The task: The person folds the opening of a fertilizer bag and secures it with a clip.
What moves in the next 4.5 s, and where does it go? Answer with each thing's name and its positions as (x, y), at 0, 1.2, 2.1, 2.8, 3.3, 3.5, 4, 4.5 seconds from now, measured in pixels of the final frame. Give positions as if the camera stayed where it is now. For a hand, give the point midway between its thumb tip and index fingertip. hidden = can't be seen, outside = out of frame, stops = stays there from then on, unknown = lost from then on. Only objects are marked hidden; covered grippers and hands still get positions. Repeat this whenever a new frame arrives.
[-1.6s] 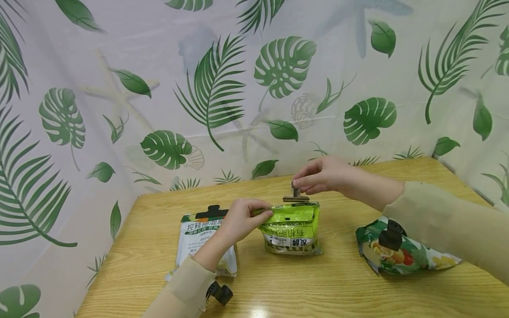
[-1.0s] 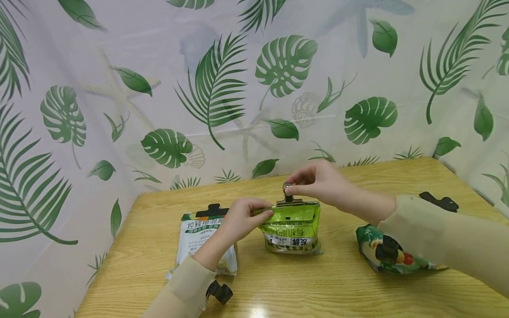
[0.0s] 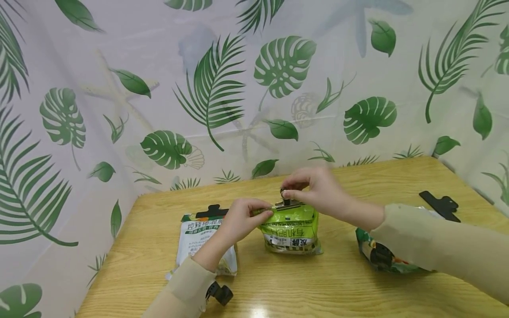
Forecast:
right hand: (288, 189) (289, 192) (289, 192) (293, 190) (298, 191) (300, 191) (304, 195) (306, 201)

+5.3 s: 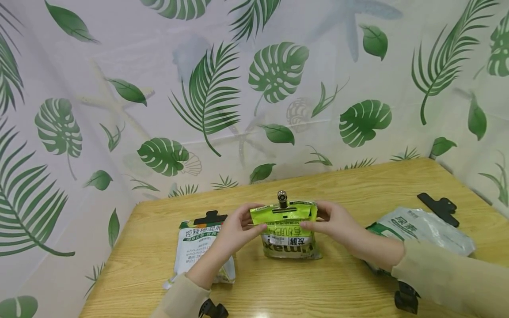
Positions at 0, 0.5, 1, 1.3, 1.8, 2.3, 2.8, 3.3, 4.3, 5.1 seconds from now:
lime green fertilizer bag: (287, 231) (288, 230) (288, 229) (287, 229) (287, 228) (287, 229) (286, 235) (286, 241) stops
left hand: (273, 211) (274, 225) (275, 222) (275, 223) (276, 221) (276, 220) (273, 227) (270, 231) (271, 231) (266, 228)
right hand: (303, 210) (304, 212) (306, 212) (306, 215) (307, 215) (306, 216) (307, 220) (305, 224) stops

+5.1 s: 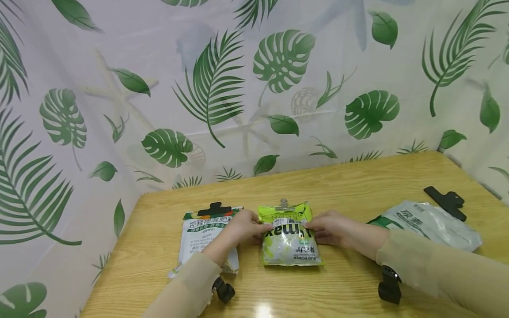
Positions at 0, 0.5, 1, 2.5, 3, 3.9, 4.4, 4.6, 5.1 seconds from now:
left hand: (270, 221) (270, 222) (270, 222) (274, 225) (273, 225) (282, 211) (296, 206) (300, 205) (310, 204)
right hand: (309, 221) (309, 221) (309, 220) (314, 221) (317, 220) (317, 208) (324, 201) (328, 199) (342, 194)

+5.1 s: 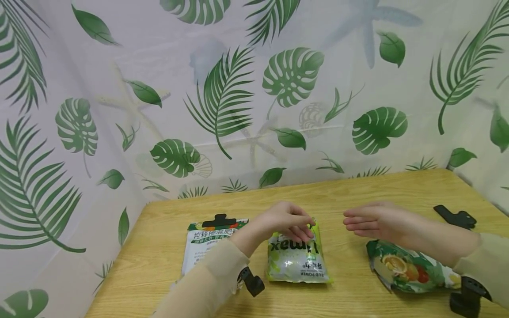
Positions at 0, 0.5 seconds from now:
right hand: (349, 208) (365, 205)

